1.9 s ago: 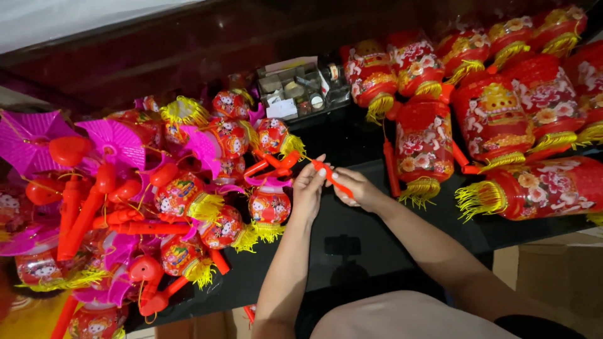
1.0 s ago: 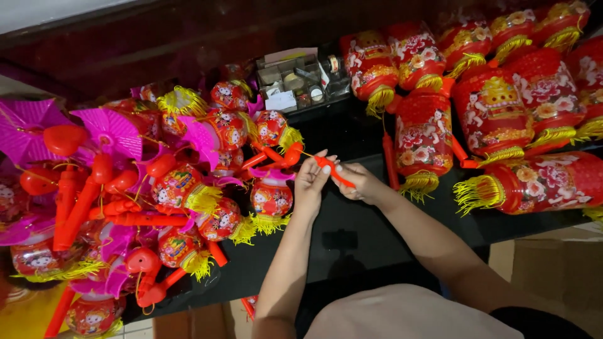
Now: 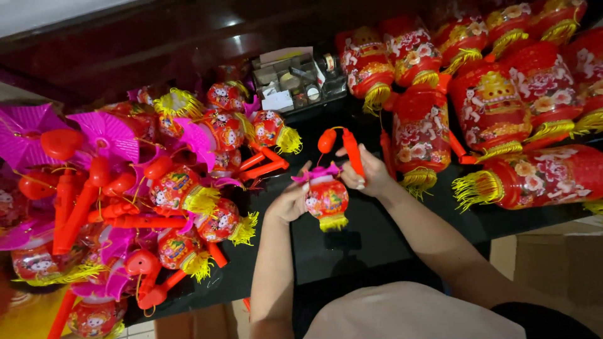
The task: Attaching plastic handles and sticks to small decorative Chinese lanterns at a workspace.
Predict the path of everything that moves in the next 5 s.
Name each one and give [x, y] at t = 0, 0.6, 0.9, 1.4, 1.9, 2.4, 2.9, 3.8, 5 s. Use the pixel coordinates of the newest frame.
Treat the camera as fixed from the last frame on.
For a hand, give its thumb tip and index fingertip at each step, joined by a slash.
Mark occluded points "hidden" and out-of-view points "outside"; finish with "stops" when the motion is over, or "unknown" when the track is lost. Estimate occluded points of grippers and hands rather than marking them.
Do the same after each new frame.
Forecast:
small round red lantern with purple top: [326, 197] [314, 180] [310, 179] [313, 179] [322, 191] [318, 192] [323, 196] [330, 232] [259, 209]
red plastic lantern handle: [353, 154] [345, 165] [341, 162] [344, 172] [345, 178] [343, 180] [343, 180] [358, 208] [347, 181]
left hand: [310, 185]/[310, 164] [295, 177]/[309, 164] [291, 173]/[306, 163] [293, 174]/[303, 163] [304, 191]/[311, 180] [305, 187]/[315, 173] [320, 201]/[322, 176] [334, 248]/[343, 249] [323, 225]/[314, 218]
right hand: [362, 145]/[337, 155] [343, 154]/[333, 160] [344, 153]/[334, 161] [338, 156]/[332, 162] [335, 159]/[330, 166] [338, 161]/[332, 173] [337, 164]/[329, 168] [365, 229]/[357, 220] [344, 171]/[333, 181]

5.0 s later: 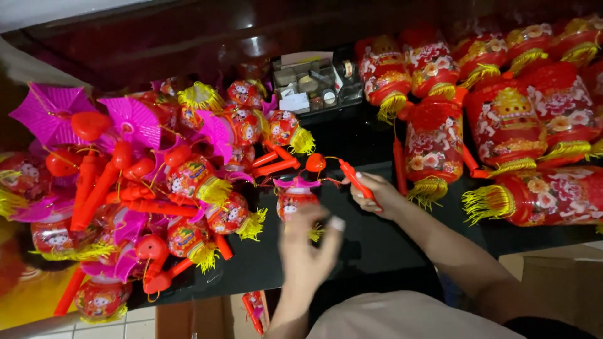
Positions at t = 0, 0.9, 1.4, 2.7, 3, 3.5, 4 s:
red plastic lantern handle: [359, 185] [353, 177] [339, 169] [349, 170] [348, 171] [353, 170] [341, 183]
left hand: [336, 223]/[327, 215] [338, 164]/[343, 155] [332, 162]/[332, 157] [329, 160]/[333, 156] [328, 160]/[332, 159] [329, 158]/[342, 155] [329, 156]/[342, 165]
right hand: [357, 174]/[345, 183] [360, 175]/[354, 185] [355, 179]/[350, 168] [356, 177]/[361, 183] [355, 179]/[358, 169] [359, 179]/[363, 168] [350, 192]/[343, 187]

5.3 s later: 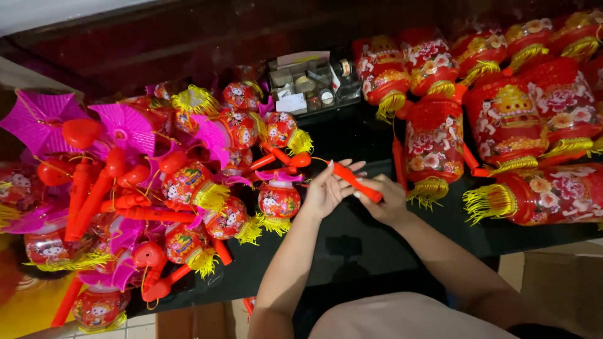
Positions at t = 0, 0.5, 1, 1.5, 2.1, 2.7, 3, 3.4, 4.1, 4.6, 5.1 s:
red plastic lantern handle: [357, 183] [350, 194] [345, 201] [374, 161] [335, 173] [342, 166] [344, 166] [348, 166] [341, 182] stops
blue and white batteries: hidden [332, 170] [335, 177] [337, 182] hidden hidden hidden hidden [349, 161] stops
left hand: [333, 162]/[351, 162] [323, 157]/[337, 161] [327, 160]/[341, 161] [336, 162]/[350, 166] [320, 160]/[332, 158] [326, 164]/[325, 159] [318, 162]/[320, 158] [313, 165]/[324, 168] [320, 161]/[329, 165] [324, 163]/[331, 159] [322, 163]/[325, 154]
right hand: [358, 193]/[358, 183] [350, 203]/[346, 198] [337, 209]/[335, 196] [380, 149]/[371, 153] [334, 179]/[331, 164] [343, 172]/[346, 157] [339, 172]/[345, 156] [345, 164]/[345, 150] [339, 185]/[336, 186] [344, 184]/[342, 181] [343, 185]/[340, 180]

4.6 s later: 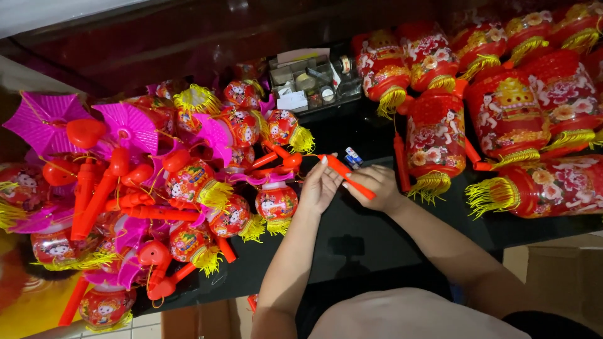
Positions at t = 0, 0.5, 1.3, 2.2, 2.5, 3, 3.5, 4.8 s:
left hand: [327, 159]/[334, 155] [324, 159]/[327, 151] [323, 160]/[323, 155] [323, 159]/[321, 151] [323, 159]/[320, 150] [324, 159]/[321, 149] [325, 159]/[323, 149] [332, 164]/[328, 150]
right hand: [347, 179]/[345, 176] [346, 181]/[343, 176] [349, 177]/[350, 176] [346, 177]/[351, 173] [342, 181]/[349, 169] [341, 173]/[347, 171] [341, 178]/[346, 163] [346, 172]/[345, 169]

